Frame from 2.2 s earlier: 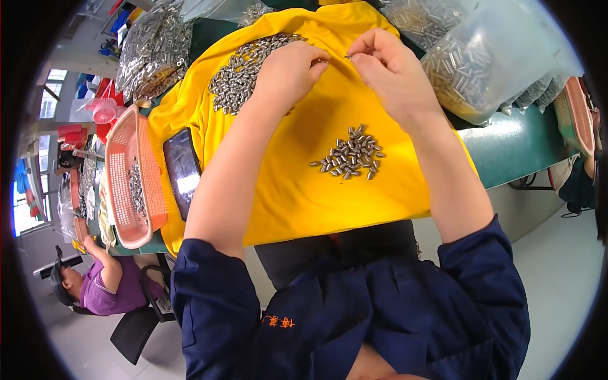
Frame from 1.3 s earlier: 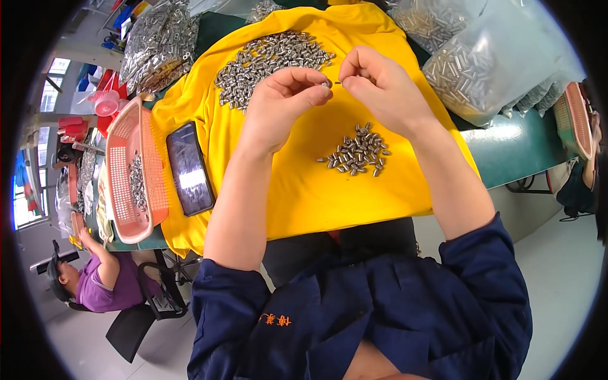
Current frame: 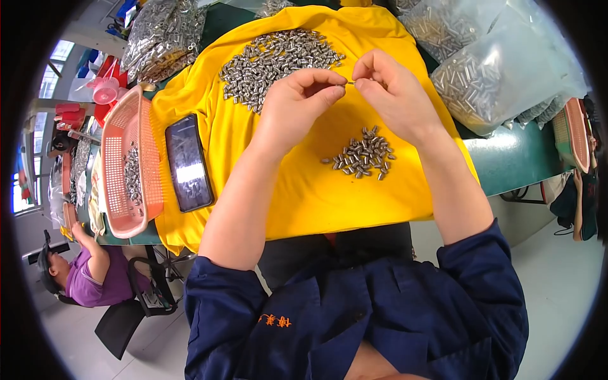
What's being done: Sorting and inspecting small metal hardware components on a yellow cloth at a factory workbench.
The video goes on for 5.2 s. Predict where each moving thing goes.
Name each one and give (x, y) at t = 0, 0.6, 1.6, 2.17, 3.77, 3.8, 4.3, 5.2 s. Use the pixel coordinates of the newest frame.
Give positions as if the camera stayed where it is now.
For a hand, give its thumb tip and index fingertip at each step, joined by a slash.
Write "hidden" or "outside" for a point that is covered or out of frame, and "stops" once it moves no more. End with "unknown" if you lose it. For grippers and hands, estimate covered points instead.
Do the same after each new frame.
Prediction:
thin metal pin tool: (351, 83) (352, 91) outside outside hidden hidden hidden (347, 80)
small silver metal cap: (342, 85) (346, 93) (352, 126) stops
left hand: (335, 91)/(339, 82) (340, 92)/(343, 83) (301, 124)/(303, 108) (258, 220)/(257, 208) outside outside outside (289, 73)/(289, 67)
right hand: (360, 83)/(358, 80) (359, 92)/(358, 87) outside outside unknown

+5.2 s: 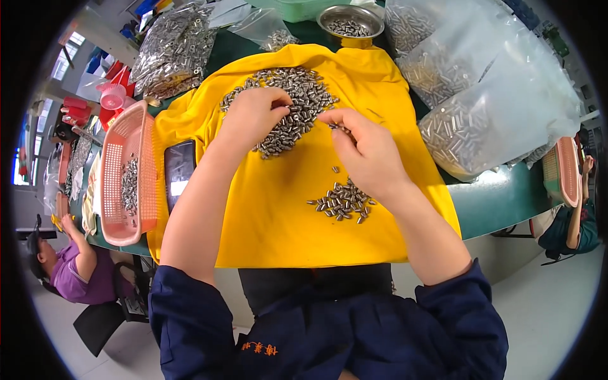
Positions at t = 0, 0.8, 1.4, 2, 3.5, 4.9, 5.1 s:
thin metal pin tool: (337, 127) (332, 137) (330, 140) (330, 132) (330, 144) (330, 136) (329, 139)
left hand: (286, 111)/(287, 105) (314, 139)/(320, 127) (319, 143)/(323, 135) (313, 137)/(319, 127) (322, 145)/(326, 139) (312, 137)/(319, 127) (317, 138)/(322, 130)
right hand: (338, 134)/(329, 123) (341, 135)/(344, 136) (336, 142)/(341, 137) (339, 134)/(341, 133) (336, 144)/(341, 140) stops

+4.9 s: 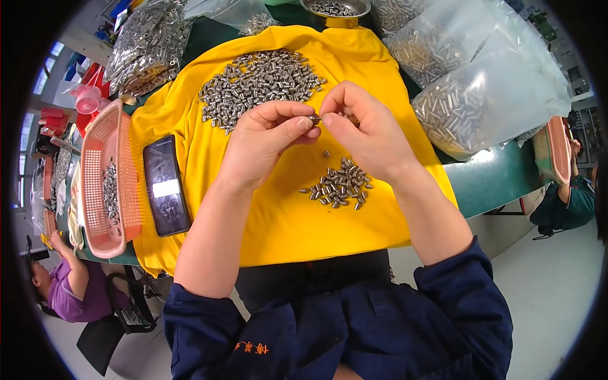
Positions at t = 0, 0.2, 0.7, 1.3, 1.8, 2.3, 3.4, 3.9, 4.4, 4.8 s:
thin metal pin tool: (321, 118) (319, 121) (343, 96) (331, 98) (329, 100) (320, 118) (318, 118) (318, 116) (321, 120) (318, 121)
small silver metal cap: (314, 120) (314, 122) (333, 173) hidden hidden hidden hidden hidden hidden hidden
small silver metal cap: hidden hidden hidden hidden (297, 106) (308, 121) (311, 120) (303, 114) (315, 122) (313, 122)
left hand: (301, 120)/(308, 110) (306, 122)/(310, 113) (318, 167)/(325, 160) (286, 111)/(290, 105) (292, 113)/(300, 106) (302, 125)/(308, 111) (305, 123)/(309, 116) (298, 116)/(304, 106) (302, 121)/(307, 110) (308, 123)/(311, 113)
right hand: (327, 118)/(328, 117) (328, 122)/(329, 119) (351, 92)/(350, 95) (340, 96)/(340, 98) (336, 101)/(338, 101) (330, 120)/(331, 118) (326, 115)/(329, 115) (327, 115)/(328, 114) (327, 119)/(327, 116) (326, 125)/(330, 120)

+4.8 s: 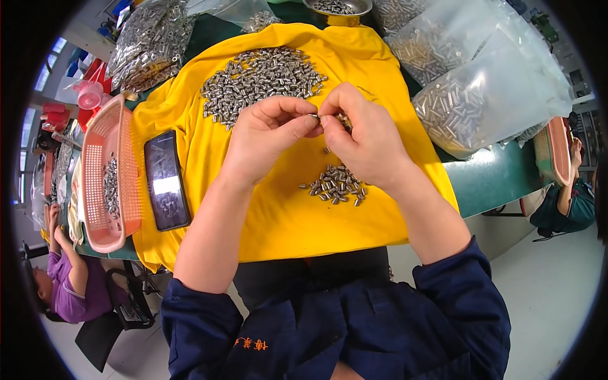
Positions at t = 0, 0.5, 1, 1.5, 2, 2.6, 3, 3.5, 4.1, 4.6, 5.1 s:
thin metal pin tool: (319, 117) (339, 89) (340, 84) (339, 86) (327, 110) (322, 117) (331, 102) (326, 109) (323, 117) (351, 86) (342, 81)
left hand: (309, 119)/(312, 109) (322, 156)/(329, 150) (295, 97)/(296, 94) (297, 101)/(299, 97) (310, 115)/(313, 103) (312, 120)/(317, 112) (300, 112)/(308, 103) (304, 111)/(311, 101) (310, 113)/(314, 106) (327, 155)/(335, 146) (315, 101)/(309, 98)
right hand: (327, 120)/(330, 115) (350, 94)/(351, 89) (349, 89)/(352, 85) (350, 91)/(350, 86) (339, 108)/(339, 107) (332, 118)/(334, 112) (341, 103)/(342, 98) (331, 110)/(332, 106) (332, 118)/(332, 113) (361, 85)/(359, 84) (351, 84)/(349, 83)

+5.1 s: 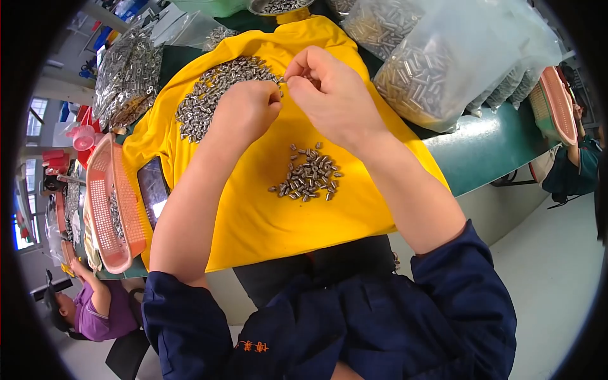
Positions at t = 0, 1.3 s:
thin metal pin tool: (284, 81) (275, 119)
left hand: (277, 103)/(271, 102) (260, 122)/(263, 112)
right hand: (293, 81)/(292, 81) (286, 115)/(285, 109)

